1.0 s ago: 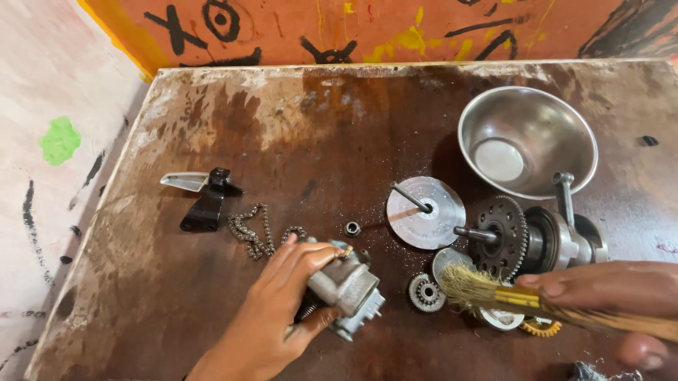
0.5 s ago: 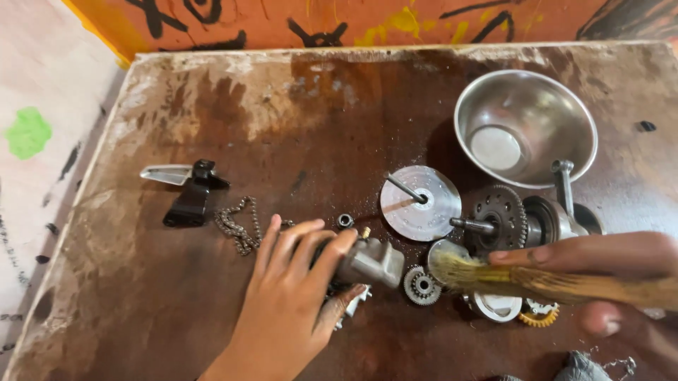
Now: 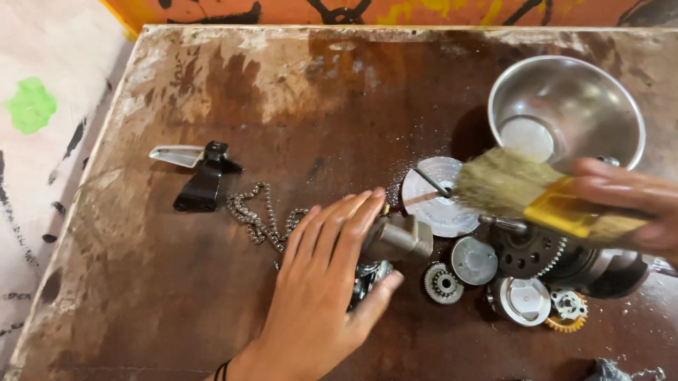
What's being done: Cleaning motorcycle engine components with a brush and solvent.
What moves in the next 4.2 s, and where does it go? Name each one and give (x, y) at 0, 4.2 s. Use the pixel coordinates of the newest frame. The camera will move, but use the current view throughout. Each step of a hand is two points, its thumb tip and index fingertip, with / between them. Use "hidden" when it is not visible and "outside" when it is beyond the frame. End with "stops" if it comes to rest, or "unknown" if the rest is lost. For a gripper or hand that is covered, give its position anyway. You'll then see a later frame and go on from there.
left hand: (392, 272)/(373, 192) (341, 315)/(353, 274)

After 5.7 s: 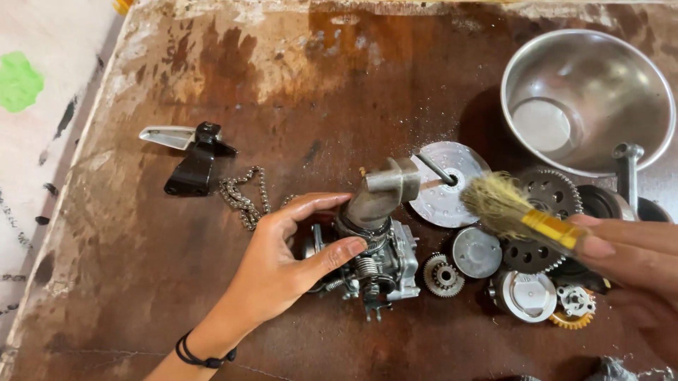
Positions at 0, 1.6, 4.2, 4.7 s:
grey metal carburetor with intake elbow: (371, 243) (378, 239) (388, 240) (383, 242)
left hand: (359, 248)/(353, 202) (368, 252)/(360, 203) (383, 263)/(367, 201) (382, 264)/(374, 209)

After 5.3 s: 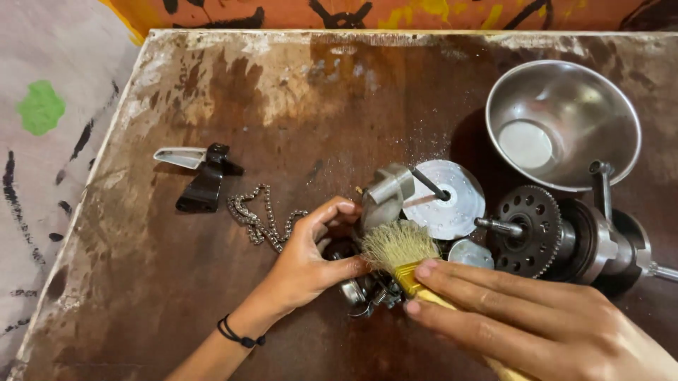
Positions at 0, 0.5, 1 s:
yellow-handled paintbrush: (443, 307) (494, 280) (485, 295)
left hand: (379, 266)/(367, 227) (356, 273)/(345, 222) (343, 324)/(338, 306)
right hand: (462, 333)/(419, 298) (500, 361)/(447, 256) (510, 343)/(448, 288)

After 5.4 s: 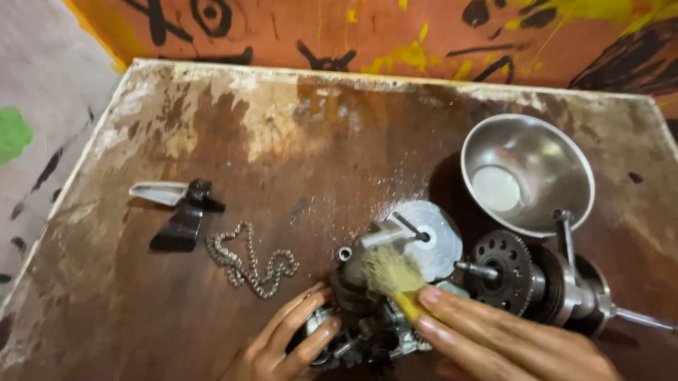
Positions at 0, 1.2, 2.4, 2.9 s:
grey metal carburetor with intake elbow: (366, 305) (349, 288) (358, 309) (342, 290)
yellow-handled paintbrush: hidden (454, 264) (424, 316) (404, 326)
left hand: (322, 345)/(331, 321) (318, 345)/(318, 294) (320, 333)/(320, 317) (312, 317)/(318, 298)

